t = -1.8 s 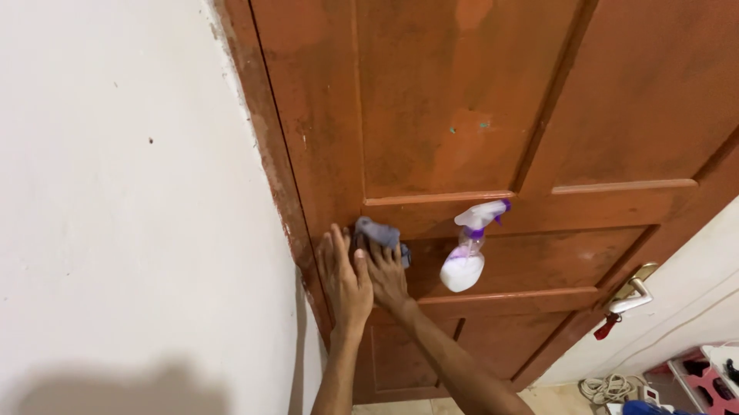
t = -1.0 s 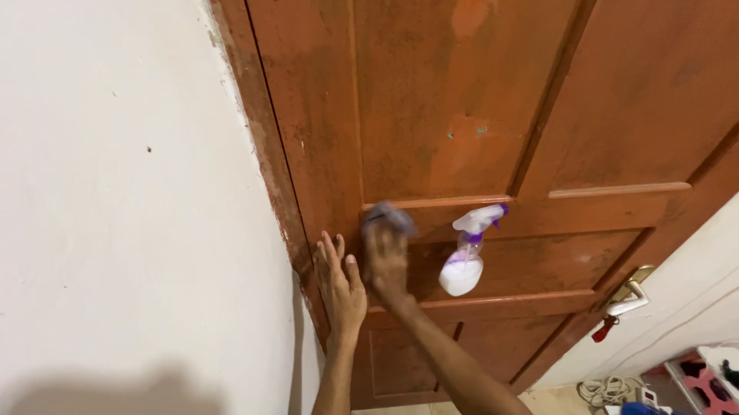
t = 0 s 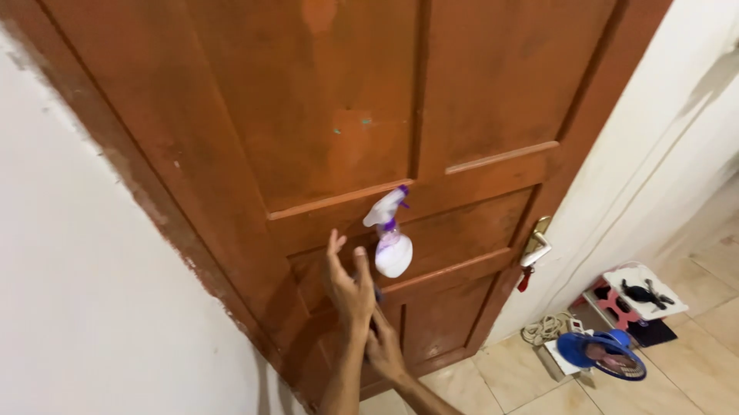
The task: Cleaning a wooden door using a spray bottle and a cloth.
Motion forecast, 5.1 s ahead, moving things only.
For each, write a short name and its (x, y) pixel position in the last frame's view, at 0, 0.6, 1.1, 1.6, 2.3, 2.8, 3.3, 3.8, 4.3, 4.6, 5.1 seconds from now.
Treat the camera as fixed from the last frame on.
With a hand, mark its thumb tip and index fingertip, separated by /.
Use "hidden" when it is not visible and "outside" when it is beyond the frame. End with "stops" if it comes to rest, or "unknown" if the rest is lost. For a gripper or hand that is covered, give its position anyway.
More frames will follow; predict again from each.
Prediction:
grey cleaning cloth: (376, 295) (457, 196) (418, 196) (409, 212) (429, 203) (436, 202) (437, 199) (437, 198) (443, 187) (441, 185) (457, 176)
spray bottle with purple trigger: (390, 234) (397, 232) (374, 255) (373, 253) (393, 233) (392, 232) (394, 229) (398, 234) (398, 230) (402, 231) (395, 229)
left hand: (359, 248)/(333, 231) (402, 229)/(383, 225) (382, 250)/(361, 246) (380, 249)/(360, 247) (401, 224)/(381, 221) (398, 225)/(376, 222) (397, 219)/(376, 214) (404, 226)/(382, 221) (404, 228)/(386, 223) (397, 235)/(372, 227) (446, 234)/(446, 216)
right hand: (362, 327)/(369, 294) (444, 230)/(457, 194) (412, 226)/(407, 194) (405, 243)/(398, 214) (418, 232)/(421, 202) (423, 232)/(429, 201) (427, 231)/(431, 200) (427, 230)/(431, 199) (432, 219)/(438, 186) (431, 216)/(434, 185) (443, 207)/(452, 178)

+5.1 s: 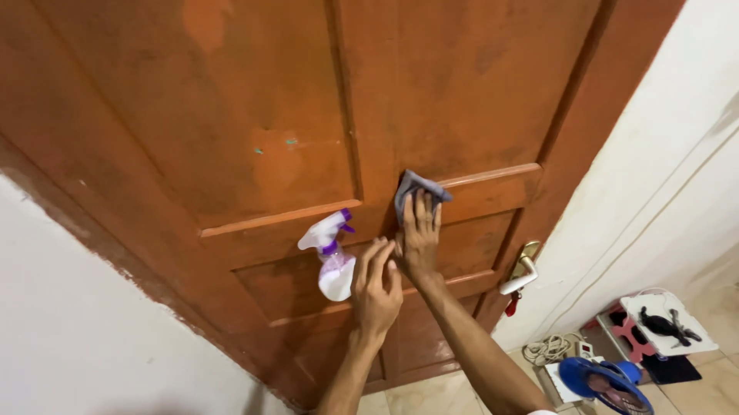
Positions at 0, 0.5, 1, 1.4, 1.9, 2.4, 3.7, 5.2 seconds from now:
grey cleaning cloth: (419, 193) (454, 199) (450, 201) (484, 200) (542, 200) (544, 172) (584, 168) (619, 201)
brown wooden door: (380, 214) (380, 214) (380, 214) (380, 214) (380, 214) (380, 214) (409, 219) (450, 216)
left hand: (390, 262)/(390, 243) (412, 224)/(389, 199) (412, 219)/(387, 196) (410, 221)/(383, 199) (431, 219)/(400, 191) (439, 209)/(414, 188) (443, 207)/(412, 198) (634, 212)/(629, 175)
right hand: (403, 226)/(411, 195) (430, 230)/(446, 199) (438, 238)/(440, 205) (463, 234)/(476, 199) (513, 229)/(543, 193) (518, 209)/(537, 173) (547, 197)/(575, 170) (613, 228)/(631, 191)

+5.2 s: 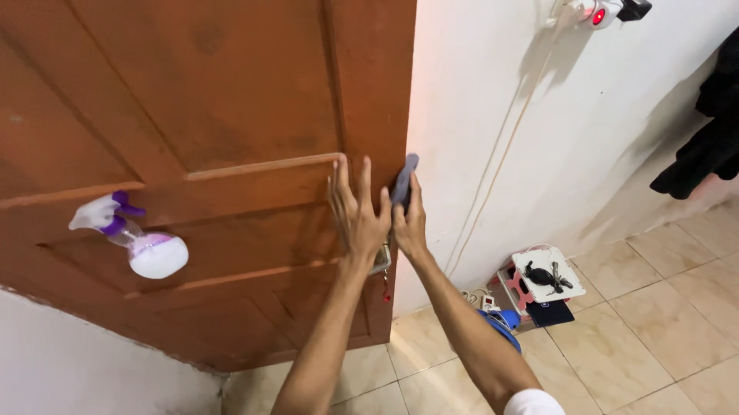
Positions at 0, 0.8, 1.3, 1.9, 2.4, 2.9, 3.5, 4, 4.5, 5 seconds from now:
grey cleaning cloth: (404, 180) (416, 155) (410, 161) (421, 81) outside outside (411, 20) outside (397, 39) (408, 158)
brown wooden door: (173, 199) (207, 194) (212, 192) (220, 190) (237, 168) (253, 173) (239, 166) (236, 167) (241, 173) (235, 169)
left hand: (383, 190)/(363, 157) (421, 84)/(385, 35) (424, 94)/(387, 44) (408, 92)/(385, 50) (433, 93)/(391, 48) (428, 96)/(382, 51) (410, 109)/(369, 67) (409, 112)/(361, 77) (421, 146)/(369, 110) (398, 148)/(360, 124)
right hand: (400, 204)/(414, 170) (409, 173)/(423, 141) (410, 177)/(419, 145) (430, 99)/(430, 57) (432, 31)/outside outside (409, 49)/outside outside (398, 68)/(406, 16) (405, 166)/(411, 135)

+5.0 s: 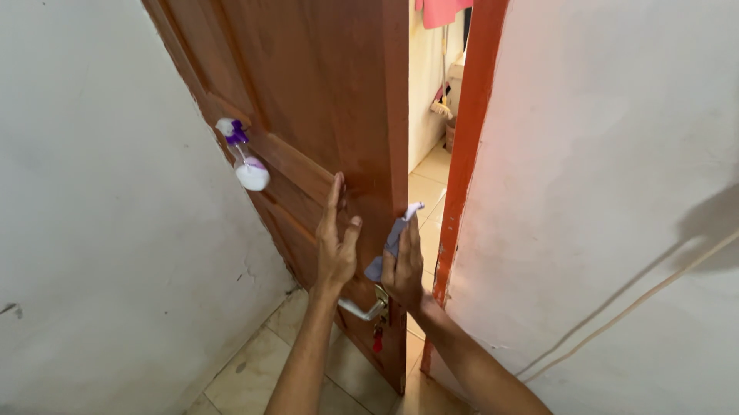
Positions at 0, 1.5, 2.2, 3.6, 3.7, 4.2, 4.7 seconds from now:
grey cleaning cloth: (394, 239) (391, 250) (398, 314) (368, 292) (370, 297) (372, 303) (363, 313)
brown wooden door: (268, 150) (254, 155) (259, 149) (269, 141) (266, 147) (274, 143) (275, 151)
left hand: (357, 220)/(337, 175) (364, 221)/(339, 181) (370, 219)/(348, 178) (357, 307)/(364, 293) (358, 309)/(367, 291) (360, 322)/(369, 288) (356, 317)/(371, 293)
right hand: (393, 244)/(407, 220) (388, 246)/(409, 216) (403, 311)/(409, 292) (365, 309)/(367, 290) (365, 313)/(368, 293) (364, 324)/(370, 304) (352, 330)/(358, 313)

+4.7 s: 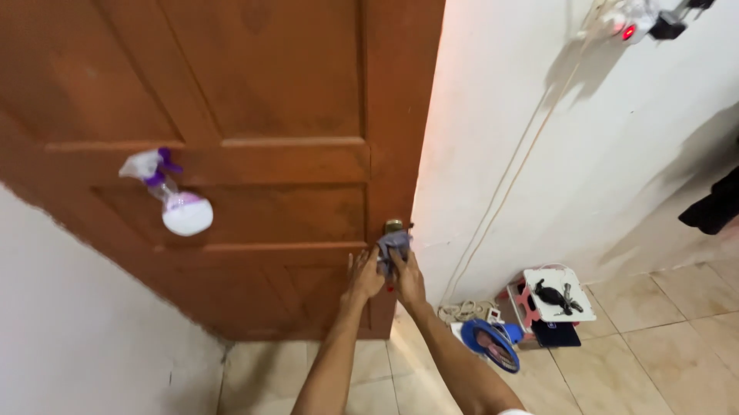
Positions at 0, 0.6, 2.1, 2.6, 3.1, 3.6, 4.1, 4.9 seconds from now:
grey cleaning cloth: (393, 248) (391, 249) (385, 261) (380, 268) (388, 248) (350, 209) (375, 182) (380, 198)
brown wooden door: (210, 165) (223, 157) (211, 163) (216, 161) (211, 154) (229, 156) (225, 160) (222, 161)
left hand: (378, 264)/(375, 240) (356, 263)/(359, 238) (356, 267)/(366, 245) (351, 269)/(362, 247) (349, 248)/(347, 234) (357, 215)/(349, 212) (388, 207)/(383, 183) (416, 214)/(408, 189)
right hand: (393, 266)/(389, 250) (384, 263)/(390, 250) (383, 268)/(388, 258) (384, 269)/(386, 258) (393, 250)/(395, 244) (423, 181)/(452, 170) (414, 176)/(423, 171) (416, 182)/(433, 158)

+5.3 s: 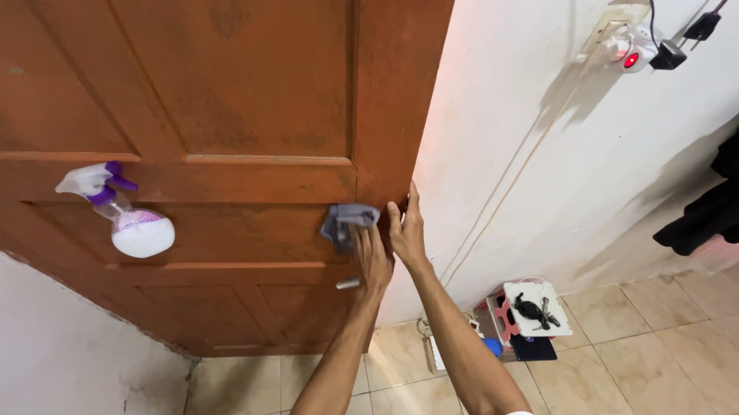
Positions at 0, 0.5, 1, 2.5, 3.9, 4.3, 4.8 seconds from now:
grey cleaning cloth: (348, 224) (347, 235) (343, 248) (308, 278) (353, 258) (334, 257) (322, 253)
brown wooden door: (173, 181) (175, 179) (171, 179) (210, 193) (210, 193) (226, 207) (237, 205)
left hand: (386, 241)/(371, 216) (383, 248)/(362, 233) (374, 251)/(354, 245) (283, 270)/(285, 266) (289, 266)/(289, 255) (286, 270)/(278, 255) (279, 264)/(276, 255)
right hand: (391, 201)/(410, 176) (393, 200)/(412, 175) (390, 200)/(411, 175) (341, 277)/(349, 268) (346, 258)/(358, 250) (314, 265)/(328, 256) (306, 270)/(314, 256)

